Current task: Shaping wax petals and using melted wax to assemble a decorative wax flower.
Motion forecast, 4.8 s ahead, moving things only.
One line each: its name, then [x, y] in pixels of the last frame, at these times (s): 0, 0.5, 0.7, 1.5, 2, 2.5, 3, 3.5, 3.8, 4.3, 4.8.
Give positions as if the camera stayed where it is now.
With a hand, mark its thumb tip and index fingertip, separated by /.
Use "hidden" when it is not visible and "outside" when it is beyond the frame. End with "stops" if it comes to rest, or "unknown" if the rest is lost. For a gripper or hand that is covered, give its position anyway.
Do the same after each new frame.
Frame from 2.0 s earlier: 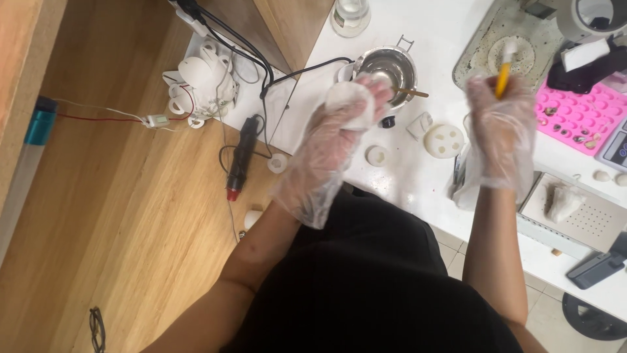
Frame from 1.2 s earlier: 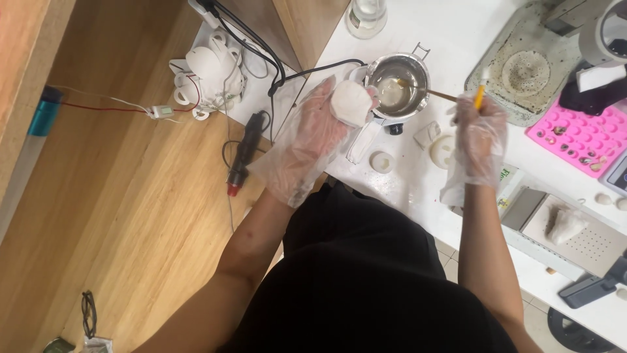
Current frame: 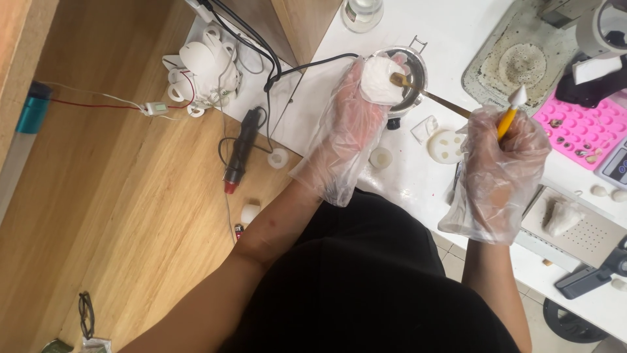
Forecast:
round white silicone petal mold: [382, 81] [389, 83] [393, 91] [386, 86] [390, 88] [375, 81] [414, 90] [487, 214] [485, 223] [500, 242] [485, 111]
yellow sculpting tool with white tips: [506, 123] [514, 128] [508, 128] [509, 159] [505, 157] [527, 106] [453, 96] hidden hidden hidden [512, 141]
long gold metal spoon: [433, 96] [424, 99] [421, 105] [432, 119] [427, 120] [462, 86] [433, 93] [411, 98] stops
left hand: [357, 63]/[390, 55] [362, 59]/[404, 53] [369, 62]/[413, 64] [365, 58]/[405, 61] [369, 59]/[410, 61] [343, 49]/[390, 50] [339, 34]/[435, 41] [356, 15]/[508, 45] [347, 5]/[485, 34] [354, 49]/[537, 87] [396, 35]/[530, 53]
right hand: [484, 118]/[478, 135] [489, 118]/[483, 144] [481, 122]/[479, 140] [489, 146]/[489, 161] [484, 147]/[487, 161] [510, 96]/[495, 114] [441, 95]/[439, 99] [482, 95]/[478, 78] [480, 104]/[479, 91] [488, 124]/[489, 117] [496, 139]/[496, 138]

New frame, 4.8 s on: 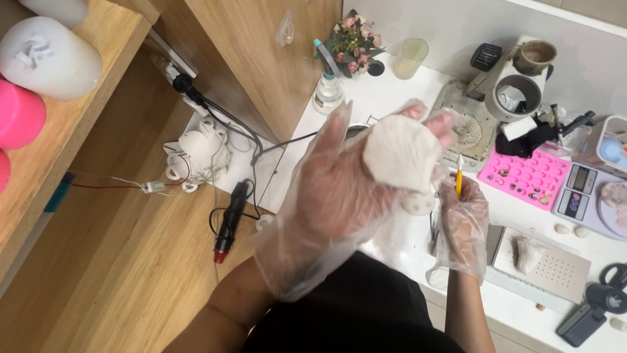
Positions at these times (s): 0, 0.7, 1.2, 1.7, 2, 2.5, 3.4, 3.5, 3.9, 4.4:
round white silicone petal mold: [402, 153] [431, 146] [569, 250] [584, 296] [475, 176] [467, 169] [473, 192] [441, 163] [404, 159] [406, 157]
yellow sculpting tool with white tips: [458, 183] [459, 186] [462, 186] [465, 186] hidden hidden [524, 202] [556, 210] [551, 177] [528, 172]
left hand: [335, 111]/[420, 116] [380, 96]/[456, 107] [470, 130]/outside [469, 246]/outside [427, 108]/[519, 120] [412, 101]/[504, 109] [410, 121]/[513, 138] [397, 115]/[475, 126] [373, 124]/[421, 125] [374, 123]/[422, 124]
right hand: [446, 182]/[446, 182] [450, 189]/[449, 185] [455, 192]/[452, 184] [460, 197]/[456, 187] [456, 202]/[453, 191] [451, 195]/[449, 196] [567, 202]/[530, 201] [600, 209]/[551, 206] [563, 171]/[537, 175] [533, 160]/[506, 177]

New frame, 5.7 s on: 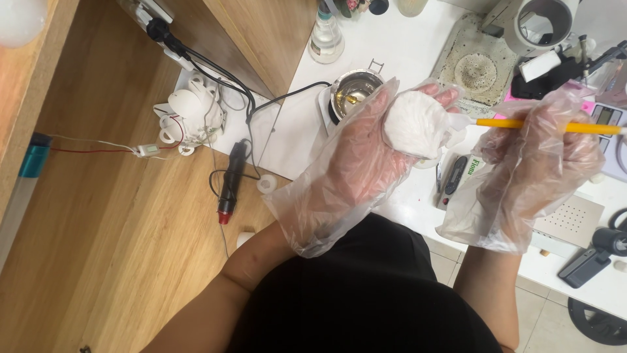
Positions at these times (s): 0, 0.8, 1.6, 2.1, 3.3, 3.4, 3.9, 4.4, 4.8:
round white silicone petal mold: [415, 124] [417, 123] [416, 132] [417, 133] [396, 108] [390, 106] [396, 110] stops
yellow sculpting tool with white tips: [544, 126] [545, 125] [478, 117] [472, 111] [555, 122] [563, 133] [527, 130] [528, 123] [528, 122]
left hand: [384, 82]/[437, 83] [386, 81]/[440, 83] [395, 89]/[440, 101] [400, 90]/[445, 101] [363, 76]/[412, 75] [360, 76]/[402, 69] [365, 79]/[412, 72] [370, 81]/[419, 76] [373, 79]/[417, 79]
right hand: [554, 111]/[518, 129] [552, 115]/[522, 131] [438, 133]/[456, 101] [435, 125]/[449, 104] [583, 118]/[525, 129] [597, 126]/[527, 137] [513, 115]/[499, 135] [519, 110]/[505, 127] [515, 119]/[502, 135]

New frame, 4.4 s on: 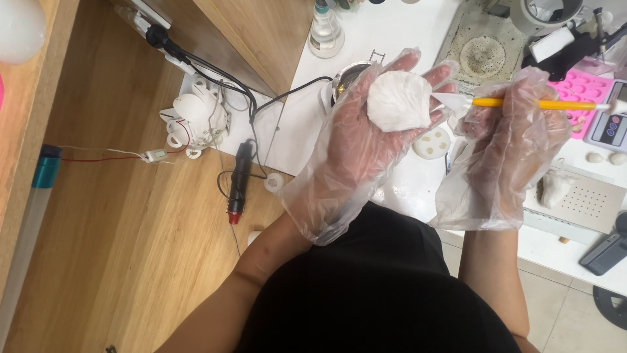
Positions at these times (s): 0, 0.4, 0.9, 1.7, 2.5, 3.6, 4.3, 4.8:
round white silicone petal mold: [399, 101] [399, 99] [401, 101] [407, 103] [396, 95] [387, 87] [393, 93] [392, 92]
yellow sculpting tool with white tips: [531, 104] [532, 104] [524, 101] [483, 108] [466, 121] [471, 125] [450, 136] [439, 133]
thin translucent white wax petal: hidden hidden hidden [412, 103] [402, 94] [394, 87] [398, 92] [396, 92]
left hand: [366, 71]/[415, 62] [369, 68]/[413, 66] [372, 70]/[418, 65] [376, 71]/[425, 60] [360, 72]/[402, 51] [349, 69]/[388, 46] [355, 74]/[396, 50] [353, 71]/[399, 49]
right hand: [521, 90]/[508, 109] [518, 101]/[505, 119] [508, 86]/[487, 111] [477, 92]/[460, 113] [465, 108]/[446, 125] [463, 109]/[462, 123] [439, 114]/[443, 132] [430, 116]/[435, 131]

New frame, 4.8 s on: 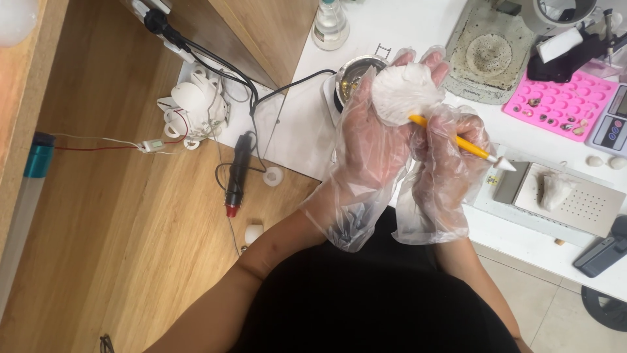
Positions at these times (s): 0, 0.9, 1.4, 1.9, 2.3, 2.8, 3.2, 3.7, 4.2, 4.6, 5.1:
round white silicone petal mold: [404, 94] [382, 113] [366, 117] [366, 113] [364, 115] [356, 113] [352, 115] [339, 117] [318, 136] [307, 145] [307, 145]
yellow sculpting tool with white tips: [451, 138] [417, 177] hidden hidden hidden hidden hidden hidden [412, 179] stops
thin translucent white wax petal: [409, 94] [381, 113] [365, 116] [367, 114] [366, 115] [360, 114] [360, 113] [376, 108] [443, 115] [547, 162] outside
left hand: [364, 71]/[414, 49] [350, 86]/[388, 79] [353, 96]/[366, 82] [346, 92]/[366, 81] [344, 97]/[365, 82] [335, 97]/[357, 83] [331, 96]/[354, 83] [315, 92]/[342, 87] [306, 142]/[308, 130] [298, 131]/[289, 119] [509, 161]/[502, 147]
right hand: [443, 120]/[446, 136] [423, 155]/[427, 166] [403, 111]/[377, 114] [400, 108]/[383, 115] [396, 108]/[382, 118] [366, 121]/[374, 110] [373, 116]/[375, 118] [391, 117]/[389, 107] [460, 128]/[461, 118] [561, 177]/[573, 169] outside

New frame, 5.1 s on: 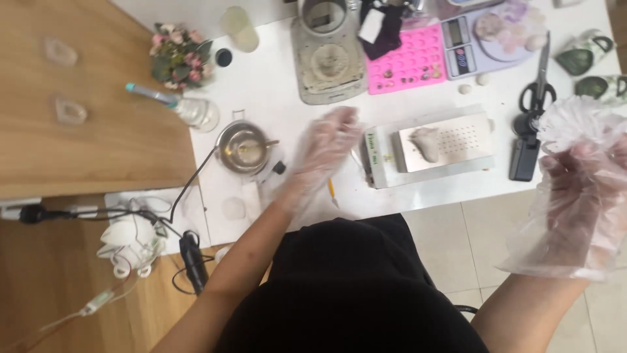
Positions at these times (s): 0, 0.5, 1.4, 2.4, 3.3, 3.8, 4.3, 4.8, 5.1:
thin translucent white wax petal: [580, 123] [562, 124] [479, 89] [272, 121] [269, 124] [274, 116] [272, 117] [273, 123] [285, 121]
white wax flower: [425, 144] [433, 128] [394, 94] [258, 135] [257, 132] [262, 122] [260, 125] [262, 129] [272, 124]
left hand: [359, 129]/[355, 118] [455, 132]/[415, 107] [405, 122]/[390, 74] [260, 152]/[273, 103] [272, 154]/[271, 114] [276, 153]/[272, 124] [270, 150]/[265, 126] [275, 154]/[264, 128] [274, 162]/[256, 133]
right hand: [577, 142]/[588, 137] [570, 138]/[587, 133] [495, 100]/[508, 87] [304, 145]/[289, 143] [287, 158]/[274, 154] [289, 152]/[272, 149] [290, 160]/[274, 156] [270, 158]/[275, 112] [289, 147]/[285, 119]

